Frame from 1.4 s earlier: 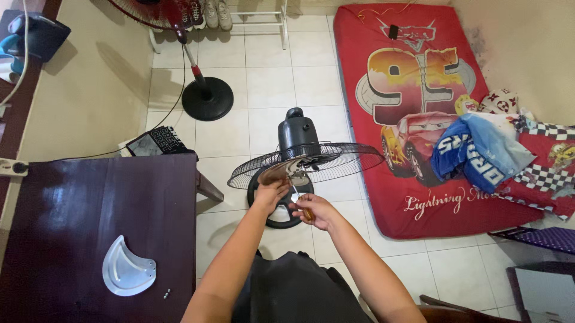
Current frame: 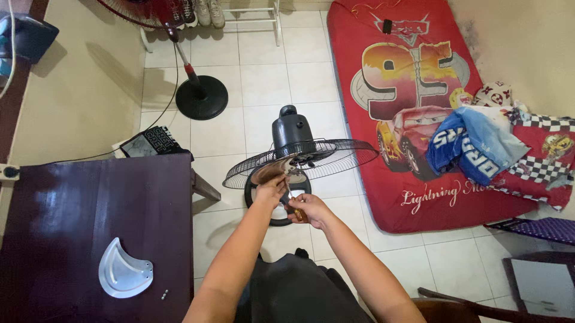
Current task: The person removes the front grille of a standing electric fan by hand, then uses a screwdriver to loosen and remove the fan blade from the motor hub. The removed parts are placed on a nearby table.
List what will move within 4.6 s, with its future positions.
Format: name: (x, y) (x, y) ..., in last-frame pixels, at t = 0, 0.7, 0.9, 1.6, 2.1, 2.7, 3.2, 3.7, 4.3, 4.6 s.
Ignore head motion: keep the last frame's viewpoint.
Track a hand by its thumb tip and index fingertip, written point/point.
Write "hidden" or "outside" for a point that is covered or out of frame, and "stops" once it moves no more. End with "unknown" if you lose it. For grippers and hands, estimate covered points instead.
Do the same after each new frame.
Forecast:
yellow-handled screwdriver: (295, 204) (294, 202) (292, 202) (249, 250) (188, 300) outside outside outside (127, 321) (162, 276)
metal fan blade assembly: (286, 167) (275, 179) stops
small silver screw: hidden hidden hidden (247, 245) (205, 276) (161, 312) (165, 309) (167, 309) (156, 312) (146, 314)
left hand: (279, 176)/(282, 173) (267, 191)/(261, 187) (264, 200)/(251, 199) (242, 258)/(218, 253) (193, 298)/(177, 290) outside outside outside/(135, 320) outside (139, 309)/(140, 305)
right hand: (291, 201)/(294, 203) (289, 208)/(293, 211) (285, 211)/(293, 215) (243, 259)/(242, 251) (187, 308)/(181, 305) outside outside outside outside/(124, 322) (161, 282)/(157, 279)

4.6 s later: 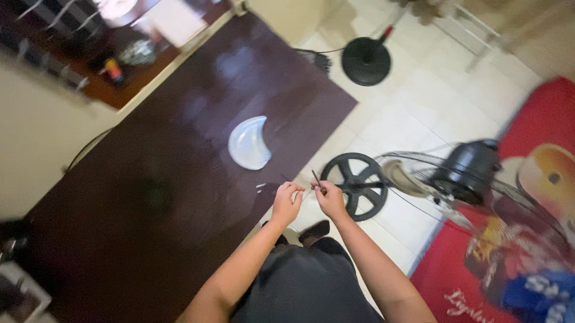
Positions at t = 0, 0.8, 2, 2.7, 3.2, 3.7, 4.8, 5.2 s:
yellow-handled screwdriver: (320, 185) (452, 215) (453, 232) (468, 227) (474, 228) (470, 226) (470, 219) (466, 221)
left hand: (301, 193)/(303, 191) (416, 216)/(415, 215) (446, 198)/(448, 196) (451, 197)/(448, 198) (449, 198)/(444, 198) (454, 199)/(448, 199) (464, 199)/(473, 198) (463, 199)/(468, 198)
right hand: (317, 188)/(314, 184) (461, 220)/(468, 205) (446, 229)/(447, 237) (465, 228)/(461, 223) (472, 228)/(467, 223) (469, 228)/(464, 223) (471, 219)/(464, 223) (466, 222)/(459, 225)

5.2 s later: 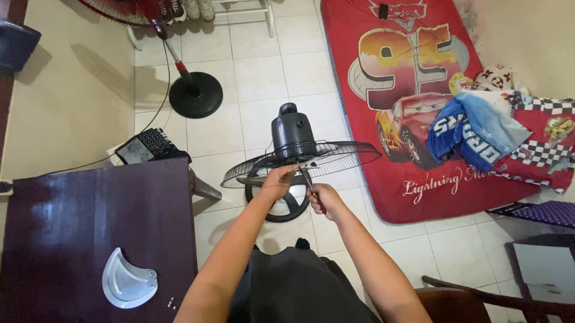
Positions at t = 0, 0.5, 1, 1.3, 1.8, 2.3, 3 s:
yellow-handled screwdriver: (310, 187) (309, 188) (309, 187) (309, 198) stops
left hand: (294, 172)/(298, 167) (294, 173)/(294, 171) (290, 175)/(292, 172) (291, 175)/(292, 174) stops
right hand: (311, 186)/(309, 194) (309, 186)/(309, 195) (306, 186)/(313, 194) (310, 192)/(306, 201) (300, 198)/(304, 204) (311, 198)/(301, 206) (305, 197)/(305, 202)

